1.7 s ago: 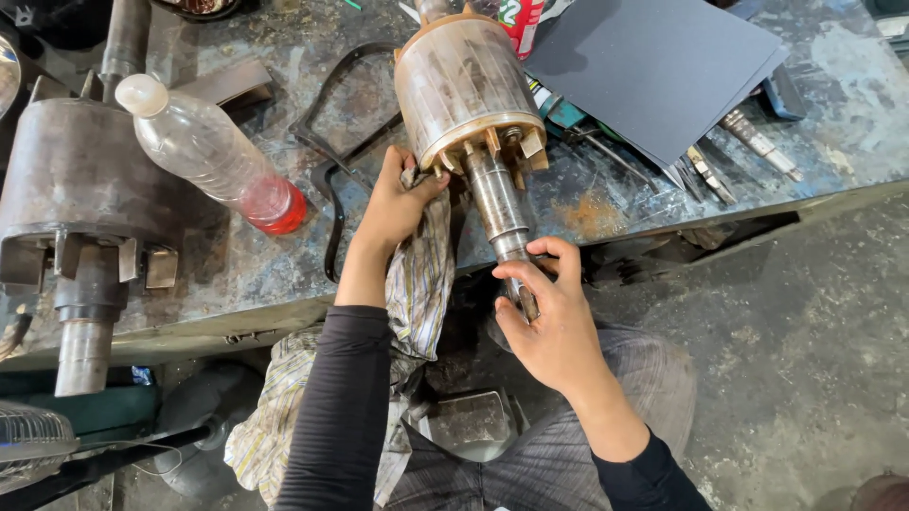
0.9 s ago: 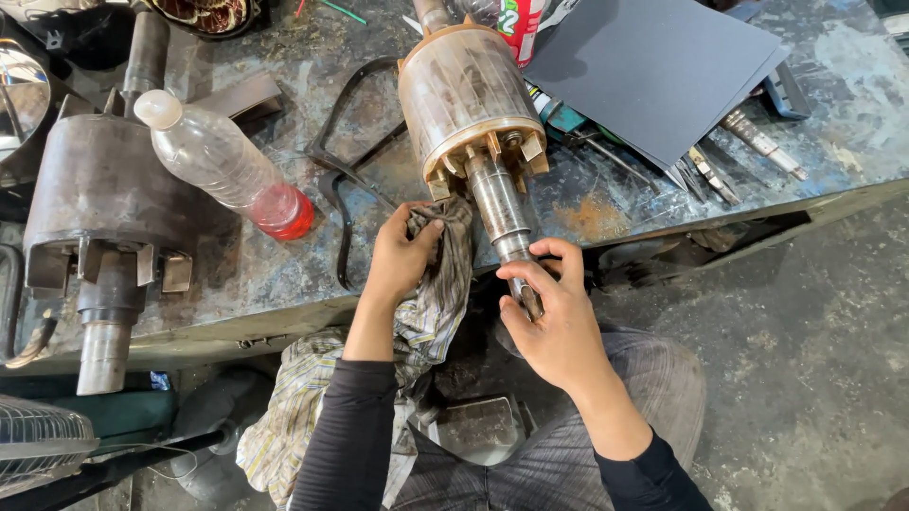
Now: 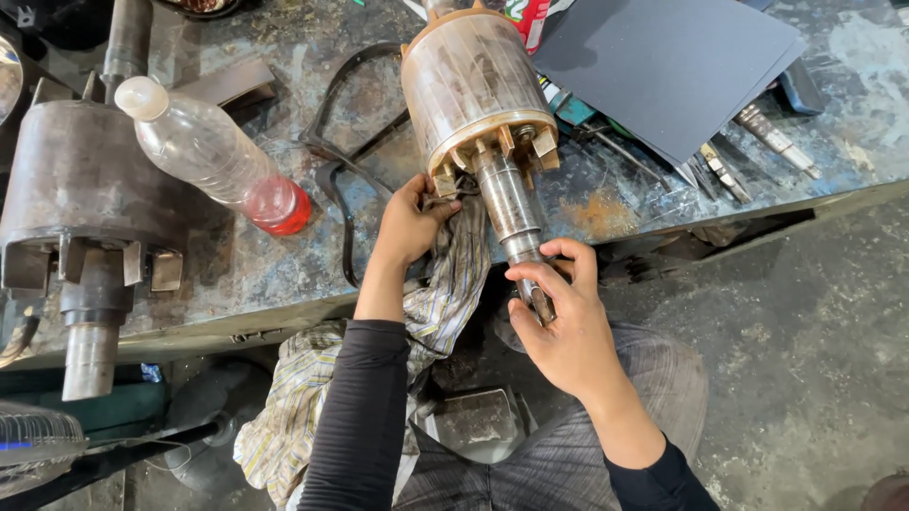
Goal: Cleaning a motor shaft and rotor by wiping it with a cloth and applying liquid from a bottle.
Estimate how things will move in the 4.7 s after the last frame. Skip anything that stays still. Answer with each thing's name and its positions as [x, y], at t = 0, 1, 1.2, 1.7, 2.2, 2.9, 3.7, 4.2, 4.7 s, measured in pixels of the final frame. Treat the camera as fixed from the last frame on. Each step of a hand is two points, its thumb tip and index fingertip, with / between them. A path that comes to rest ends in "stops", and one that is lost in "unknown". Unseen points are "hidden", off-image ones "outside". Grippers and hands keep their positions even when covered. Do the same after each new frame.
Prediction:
left hand: [457, 208]/[438, 203] [446, 200]/[453, 195] [453, 201]/[451, 199] [471, 202]/[456, 198] [451, 199]/[453, 192] [450, 202]/[454, 189] [452, 201]/[457, 191] stops

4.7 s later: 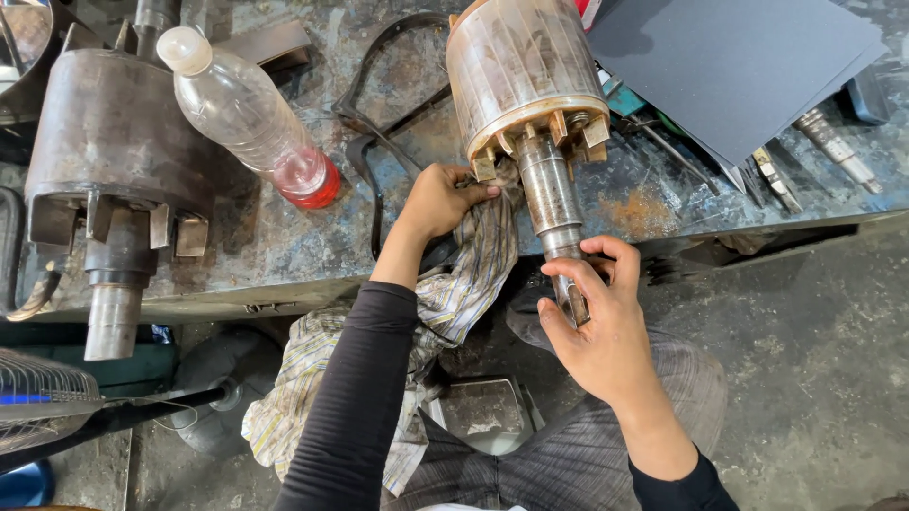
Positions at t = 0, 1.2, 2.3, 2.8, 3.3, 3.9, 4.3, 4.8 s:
metal motor rotor with shaft: [531, 99] [535, 106] [542, 103] [542, 101] [543, 99] [547, 98] [540, 100] [549, 93]
dirty striped cloth: [428, 318] [444, 324] [361, 364] [454, 324] [446, 323] [439, 320] [438, 321] [442, 314]
left hand: [501, 192]/[493, 182] [476, 188]/[476, 198] [498, 259]/[509, 253] [511, 174]/[472, 178] [501, 184]/[474, 180] [479, 186]/[469, 182] [493, 178]/[462, 172] [481, 179]/[461, 178]

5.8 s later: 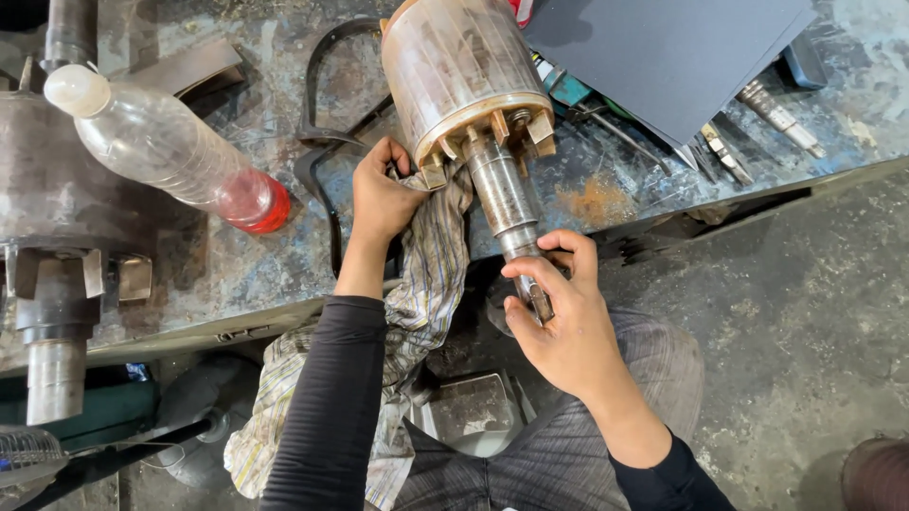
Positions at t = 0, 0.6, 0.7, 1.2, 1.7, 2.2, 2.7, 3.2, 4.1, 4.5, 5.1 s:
dirty striped cloth: [403, 324] [398, 318] [400, 317] [411, 317] [407, 329] [404, 331] [399, 333] [416, 334] [422, 333] [426, 336] [351, 373]
left hand: [438, 173]/[406, 169] [437, 168]/[402, 152] [440, 170]/[399, 142] [446, 184]/[396, 164] [456, 214]/[408, 169] [446, 188]/[418, 185] [435, 187]/[421, 186] [458, 182]/[425, 187] [441, 187]/[424, 195] [432, 184]/[401, 204] [429, 185]/[439, 198]

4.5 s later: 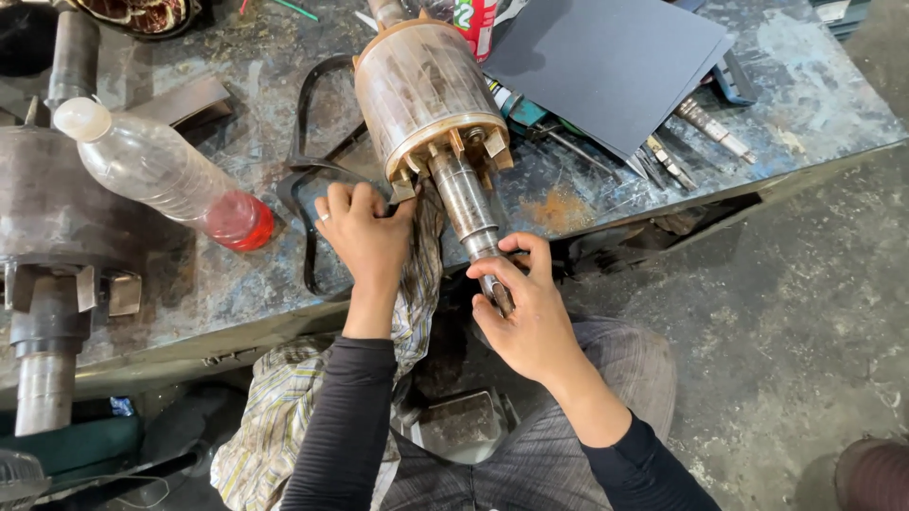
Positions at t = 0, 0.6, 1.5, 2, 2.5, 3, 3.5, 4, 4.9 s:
dirty striped cloth: [401, 341] [331, 381] [337, 368] [333, 379] [327, 374] [393, 351] [397, 349] [402, 343] [415, 342]
left hand: [402, 200]/[373, 218] [401, 202]/[410, 213] [383, 213]/[393, 224] [365, 197]/[393, 215] [398, 208]/[380, 194] [405, 214]/[389, 216] [386, 196]/[379, 207] [397, 183]/[388, 188] [396, 186]/[389, 185]

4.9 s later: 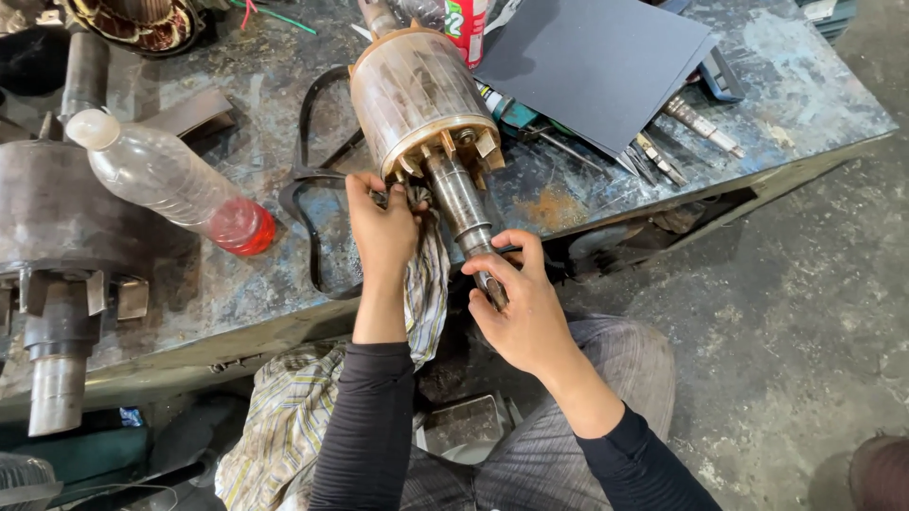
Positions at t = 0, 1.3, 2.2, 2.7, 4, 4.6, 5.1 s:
dirty striped cloth: [415, 338] [418, 341] [412, 338] [412, 338] [325, 383] [326, 375] [325, 373]
left hand: [393, 187]/[386, 186] [389, 182]/[382, 204] [392, 185]/[385, 212] [397, 181]/[384, 203] [424, 223]/[424, 229] [444, 243]/[441, 224] [432, 247]/[423, 236]

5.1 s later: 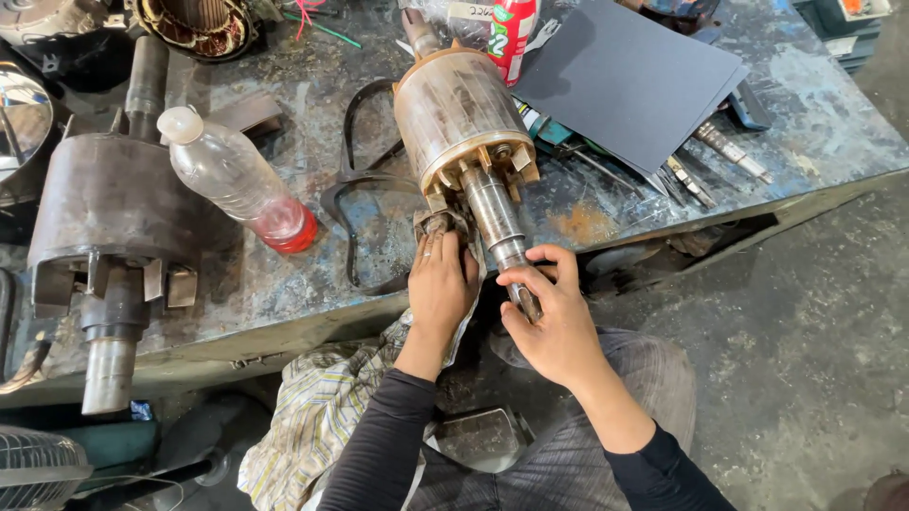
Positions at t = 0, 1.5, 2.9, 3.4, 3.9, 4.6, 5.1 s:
metal motor rotor with shaft: [467, 139] [472, 144] [474, 147] [458, 145] [434, 152] stops
dirty striped cloth: [358, 372] [365, 385] [381, 373] [366, 370] [390, 384] [424, 403] [424, 403]
left hand: [466, 254]/[458, 243] [453, 235]/[435, 220] [347, 249]/[340, 252] [346, 255]/[342, 254] [362, 295]/[364, 300] [406, 291]/[412, 290] [487, 291]/[474, 288]
right hand: [507, 305]/[501, 285] [514, 302]/[507, 286] [502, 318]/[529, 257] [515, 304]/[480, 290] [456, 320]/[453, 299] [434, 326]/[457, 283] [467, 312]/[461, 282]

